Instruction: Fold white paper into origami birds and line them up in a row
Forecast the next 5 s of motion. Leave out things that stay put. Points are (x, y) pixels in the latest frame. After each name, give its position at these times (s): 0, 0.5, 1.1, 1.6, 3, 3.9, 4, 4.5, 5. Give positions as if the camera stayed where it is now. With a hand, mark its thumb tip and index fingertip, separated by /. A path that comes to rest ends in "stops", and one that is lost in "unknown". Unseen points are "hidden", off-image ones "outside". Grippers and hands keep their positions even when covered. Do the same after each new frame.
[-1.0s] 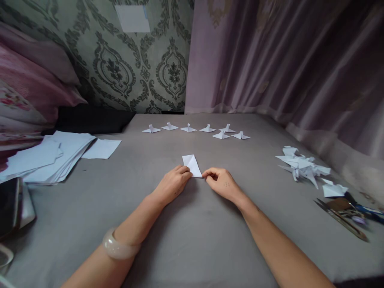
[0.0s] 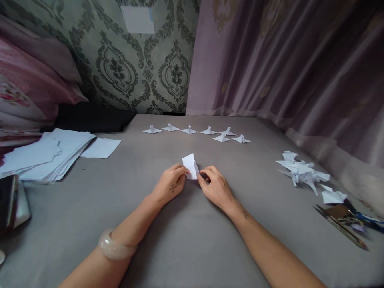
left hand: (184, 175)/(192, 175) (182, 171)/(187, 160) (191, 179)/(191, 182) (192, 176)/(193, 178) (186, 174)/(187, 173) (189, 181)/(196, 183) (188, 182)/(197, 184) (189, 184)/(203, 182) (190, 184)/(197, 183)
right hand: (201, 176)/(199, 175) (198, 175)/(195, 175) (201, 181)/(198, 181) (203, 179)/(202, 179) (205, 187)/(194, 180) (208, 177)/(205, 175) (209, 177)/(206, 175) (210, 174)/(209, 172) (210, 174)/(208, 172)

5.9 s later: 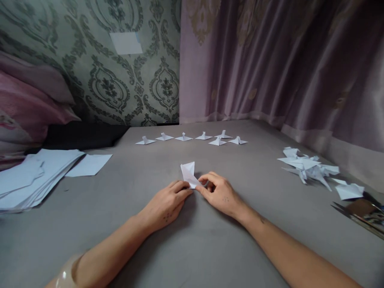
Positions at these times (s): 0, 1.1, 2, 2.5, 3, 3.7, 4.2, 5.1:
partly folded white origami paper: (190, 175) (186, 190) (186, 184) (185, 184) (184, 184) (186, 182) (188, 182) (189, 182)
left hand: (184, 198)/(195, 195) (182, 199)/(182, 201) (183, 192)/(183, 193) (178, 194)/(182, 185) (174, 197)/(181, 199) (181, 188)/(175, 173) (186, 197)/(192, 199) (184, 202)/(204, 195)
right hand: (198, 186)/(198, 184) (203, 197)/(197, 198) (200, 193)/(199, 197) (202, 196)/(194, 199) (204, 200)/(194, 200) (204, 202)/(191, 200) (208, 195)/(200, 198) (212, 193)/(208, 189)

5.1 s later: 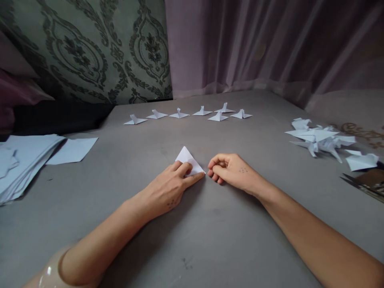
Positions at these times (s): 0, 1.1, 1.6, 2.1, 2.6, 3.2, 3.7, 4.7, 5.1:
left hand: (184, 183)/(205, 175) (179, 173)/(190, 165) (189, 180)/(186, 181) (190, 172)/(187, 178) (191, 171)/(187, 176) (174, 170)/(171, 158) (185, 173)/(190, 169) (191, 185)/(201, 179) (199, 189)/(206, 178)
right hand: (214, 172)/(209, 169) (207, 167)/(199, 168) (206, 174)/(203, 175) (207, 170)/(206, 171) (213, 174)/(201, 177) (218, 184)/(201, 180) (216, 184)/(198, 179) (209, 170)/(208, 168) (213, 167)/(210, 165)

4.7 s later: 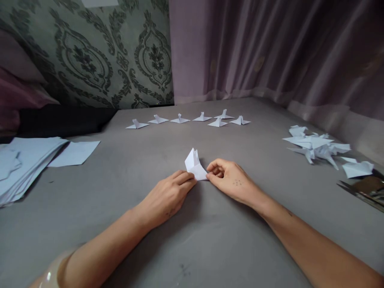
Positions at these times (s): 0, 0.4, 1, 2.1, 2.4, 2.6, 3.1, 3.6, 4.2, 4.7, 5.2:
partly folded white origami paper: (195, 166) (196, 166) (196, 166) (192, 166) (192, 167) (191, 165) (185, 152) (188, 158) (192, 162) (193, 165) (194, 167)
left hand: (191, 189)/(201, 184) (198, 194)/(205, 183) (194, 191)/(211, 182) (179, 170)/(185, 161) (181, 168)/(185, 163) (182, 166)/(184, 167) (173, 156)/(174, 161) (181, 159)/(180, 164) (186, 164)/(187, 162) (187, 166)/(188, 163) (188, 168)/(189, 168)
right hand: (209, 175)/(208, 173) (213, 172)/(210, 170) (214, 167)/(211, 168) (213, 178)/(197, 169) (208, 179)/(194, 172) (206, 172)/(195, 170) (210, 161)/(205, 153) (198, 166)/(197, 165) (203, 161)/(203, 158) (203, 164)/(199, 161) (203, 165)/(199, 164)

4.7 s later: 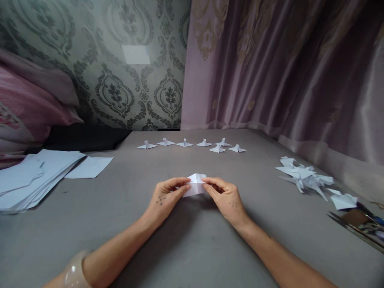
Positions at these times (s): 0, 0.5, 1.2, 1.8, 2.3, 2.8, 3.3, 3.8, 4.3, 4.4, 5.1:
partly folded white origami paper: (196, 185) (197, 187) (196, 196) (195, 195) (200, 203) (198, 186) (197, 190) (196, 191) (190, 187) (189, 188) (196, 185)
left hand: (191, 185)/(191, 183) (191, 187)/(192, 188) (196, 191)/(193, 194) (194, 186)/(194, 191) (200, 197)/(197, 193) (197, 192)/(191, 190) (196, 191)/(196, 191) (195, 188)/(193, 190) (191, 182)/(186, 181) (189, 182)/(184, 180) (199, 184)/(195, 186)
right hand: (204, 185)/(201, 181) (204, 185)/(201, 184) (201, 191)/(193, 190) (200, 190)/(195, 188) (200, 190)/(196, 191) (197, 191)/(195, 190) (198, 194)/(197, 197) (198, 192)/(198, 197) (190, 183)/(189, 181) (187, 181)/(186, 180) (195, 171)/(195, 179)

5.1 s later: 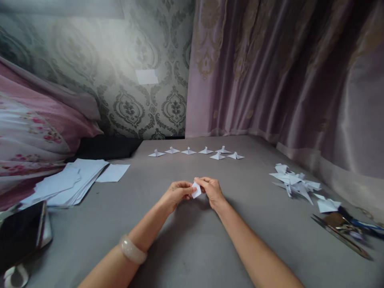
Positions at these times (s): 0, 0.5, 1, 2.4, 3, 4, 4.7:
partly folded white origami paper: (196, 190) (192, 185) (191, 186) (188, 194) stops
left hand: (198, 189)/(195, 191) (191, 186)/(190, 187) (192, 186)/(190, 191) (185, 193)/(187, 192) (185, 189)/(186, 192) (185, 189)/(182, 193) (185, 190)/(184, 189)
right hand: (196, 179)/(196, 185) (194, 179)/(192, 186) (192, 183)/(191, 188) (192, 195)/(190, 192) (193, 188)/(191, 192) (193, 189)/(193, 192) (193, 189)/(193, 190)

